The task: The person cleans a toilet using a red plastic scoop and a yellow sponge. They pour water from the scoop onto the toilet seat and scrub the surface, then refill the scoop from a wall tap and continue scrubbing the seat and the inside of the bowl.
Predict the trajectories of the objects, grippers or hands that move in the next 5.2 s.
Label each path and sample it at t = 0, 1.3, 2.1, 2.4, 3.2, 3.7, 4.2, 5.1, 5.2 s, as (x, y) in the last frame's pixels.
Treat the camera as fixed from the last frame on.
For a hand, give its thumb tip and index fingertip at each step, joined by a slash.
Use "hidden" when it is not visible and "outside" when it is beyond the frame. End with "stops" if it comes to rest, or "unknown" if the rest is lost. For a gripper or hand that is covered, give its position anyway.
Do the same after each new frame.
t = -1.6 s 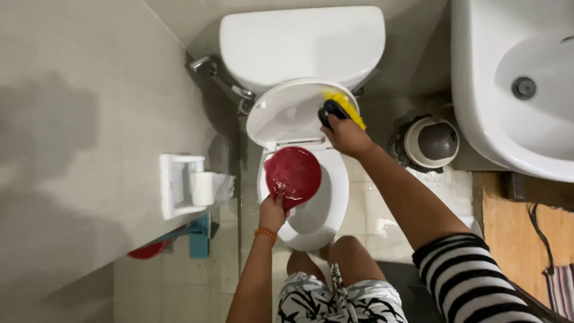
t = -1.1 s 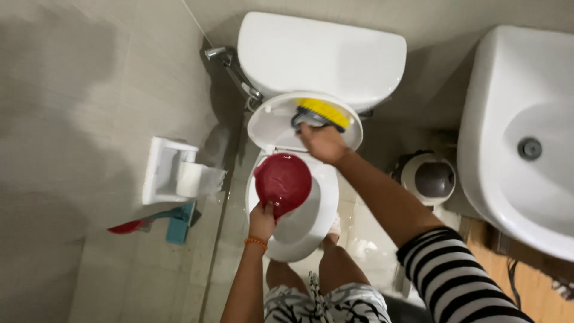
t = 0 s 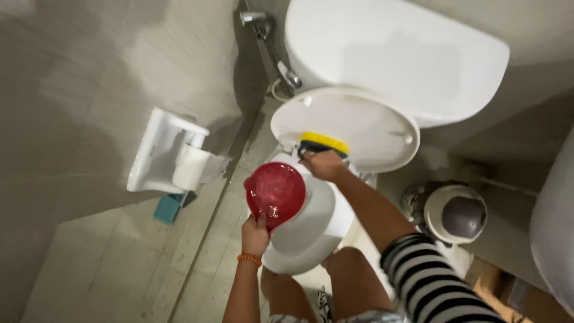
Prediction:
red plastic water scoop: (275, 193) (300, 189) (310, 186) (317, 182) (308, 188) (288, 184) (288, 188) (296, 202) (310, 206)
yellow scrub brush with black handle: (323, 146) (363, 159) (375, 155) (385, 138) (356, 126) (353, 149) (339, 165) (314, 201) (306, 196)
left hand: (263, 214)/(270, 218) (285, 207)/(288, 214) (292, 202)/(296, 206) (298, 199)/(301, 205) (289, 204)/(294, 208) (272, 206)/(277, 210) (272, 202)/(277, 208) (280, 218)/(283, 224) (287, 223)/(290, 225)
right hand: (299, 163)/(305, 160) (340, 172)/(349, 171) (350, 169)/(361, 170) (354, 156)/(367, 154) (323, 146)/(335, 146) (326, 168)/(333, 167) (316, 177)/(323, 177) (297, 201)/(295, 204) (302, 207)/(296, 202)

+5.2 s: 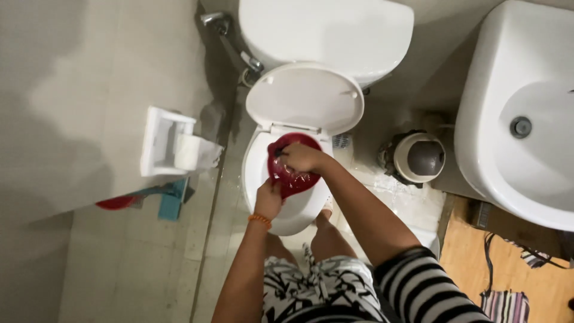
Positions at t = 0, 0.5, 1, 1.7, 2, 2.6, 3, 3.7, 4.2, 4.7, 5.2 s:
red plastic water scoop: (293, 165) (289, 163) (277, 162) (275, 164) (272, 179) (284, 228) (281, 240) (269, 253) (264, 230) (267, 225) (273, 221)
yellow scrub brush with black handle: (289, 157) (296, 119) (314, 112) (320, 127) (325, 158) (270, 225) (274, 234) (267, 250) (311, 219) (310, 206) (319, 170)
left hand: (277, 184)/(280, 185) (275, 185)/(281, 190) (265, 183)/(272, 185) (264, 188)/(271, 192) (255, 199)/(260, 203) (258, 242)/(262, 243) (258, 254)/(260, 259) (250, 265)/(254, 264) (248, 242)/(250, 244) (254, 238)/(255, 242) (259, 233)/(259, 236)
right hand: (287, 167)/(281, 165) (290, 136)/(288, 131) (295, 131)/(297, 127) (306, 132)/(312, 138) (312, 171)/(307, 162) (265, 232)/(265, 219) (264, 243)/(270, 231) (263, 255)/(272, 240) (306, 225)/(319, 213) (307, 213)/(309, 201) (316, 179)/(317, 165)

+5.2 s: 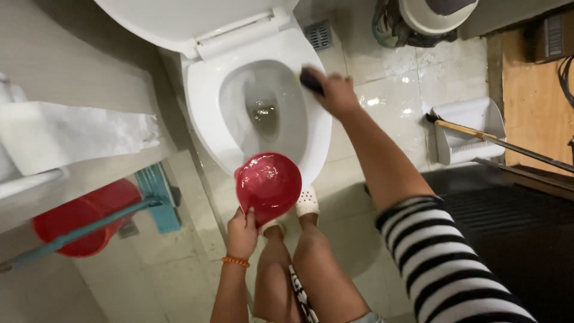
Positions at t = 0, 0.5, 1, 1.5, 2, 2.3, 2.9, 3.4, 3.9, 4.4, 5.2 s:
red plastic water scoop: (268, 185) (254, 183) (201, 197) (198, 200) (195, 188) (197, 182) (196, 196) (214, 209) (220, 217) (235, 222) (224, 206)
yellow scrub brush with black handle: (312, 82) (296, 178) (246, 186) (256, 191) (210, 102) (236, 85) (231, 172) (286, 184) (297, 177) (288, 199) (281, 187)
left hand: (251, 209)/(255, 212) (244, 207)/(251, 208) (193, 224)/(201, 224) (192, 228)/(200, 227) (187, 215)/(196, 217) (187, 207)/(197, 205) (186, 222)/(194, 218) (202, 238)/(211, 239) (205, 245)/(214, 245) (216, 248)/(201, 230) (213, 236)/(219, 236)
right hand: (312, 98)/(306, 75) (297, 181)/(292, 164) (241, 193)/(248, 171) (262, 202)/(247, 184) (215, 112)/(205, 87) (235, 97)/(238, 68) (227, 179)/(216, 166) (286, 194)/(294, 171) (297, 188)/(298, 164) (283, 190)/(291, 182) (276, 204)/(281, 193)

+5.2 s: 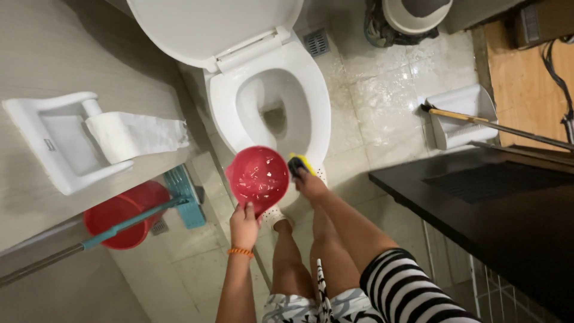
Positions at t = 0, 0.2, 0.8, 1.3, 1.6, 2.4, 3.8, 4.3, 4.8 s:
red plastic water scoop: (257, 178) (255, 180) (282, 138) (280, 150) (262, 169) (218, 188) (207, 207) (191, 223) (191, 230)
yellow scrub brush with black handle: (300, 167) (319, 145) (313, 95) (312, 121) (292, 158) (263, 164) (288, 190) (262, 191) (295, 186)
left hand: (250, 202)/(255, 203) (247, 204)/(254, 207) (271, 159)/(274, 162) (268, 171)/(253, 162) (252, 190)/(237, 180) (215, 212)/(197, 206) (209, 251)/(172, 220) (200, 262)/(155, 226) (203, 264)/(201, 251)
right hand: (297, 181)/(301, 172) (318, 150)/(314, 151) (302, 108)/(307, 106) (305, 131)/(311, 129) (286, 156)/(287, 155) (256, 176)/(263, 172) (284, 187)/(282, 184) (264, 183)/(260, 178) (290, 177)/(286, 174)

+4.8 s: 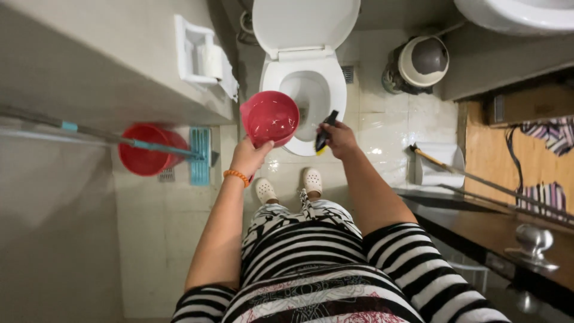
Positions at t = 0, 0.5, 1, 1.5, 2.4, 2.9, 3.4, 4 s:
red plastic water scoop: (270, 118) (295, 120) (290, 113) (288, 122) (275, 121) (268, 111) (256, 116) (251, 112)
yellow scrub brush with black handle: (326, 133) (325, 140) (315, 134) (319, 130) (310, 132) (309, 105) (336, 104) (308, 65)
left hand: (273, 143)/(266, 141) (295, 148)/(266, 123) (290, 147)/(267, 114) (286, 149)/(261, 129) (272, 155)/(252, 123) (270, 148)/(240, 120) (266, 143)/(253, 133) (258, 139)/(235, 125)
right hand: (324, 124)/(321, 123) (326, 130)/(322, 131) (315, 124)/(313, 124) (321, 124)/(318, 119) (313, 123)/(309, 121) (308, 100)/(307, 95) (334, 104)/(334, 97) (313, 58)/(315, 47)

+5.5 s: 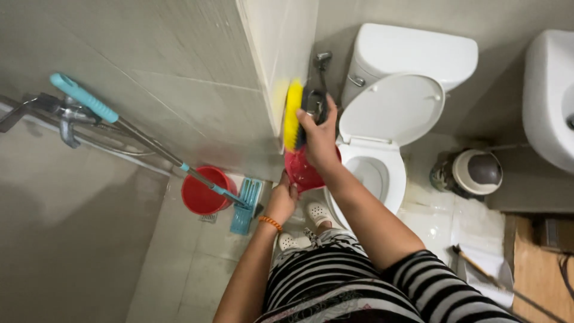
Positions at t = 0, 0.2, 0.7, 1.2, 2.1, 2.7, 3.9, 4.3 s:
red plastic water scoop: (308, 166) (319, 155) (321, 141) (322, 132) (328, 120) (347, 182) (339, 158) (313, 206)
yellow scrub brush with black handle: (302, 116) (310, 109) (320, 65) (318, 57) (371, 137) (379, 206) (375, 201) (346, 221)
left hand: (294, 185)/(291, 169) (304, 175)/(292, 157) (309, 162)/(302, 149) (310, 154)/(298, 136) (335, 143)/(316, 137) (344, 207)/(316, 184) (344, 183)/(310, 169) (332, 227)/(325, 222)
right hand: (301, 117)/(316, 101) (308, 108)/(331, 93) (318, 62)/(340, 48) (320, 51)/(335, 36) (376, 131)/(380, 122) (382, 199)/(387, 197) (373, 196)/(384, 179) (347, 223)/(351, 195)

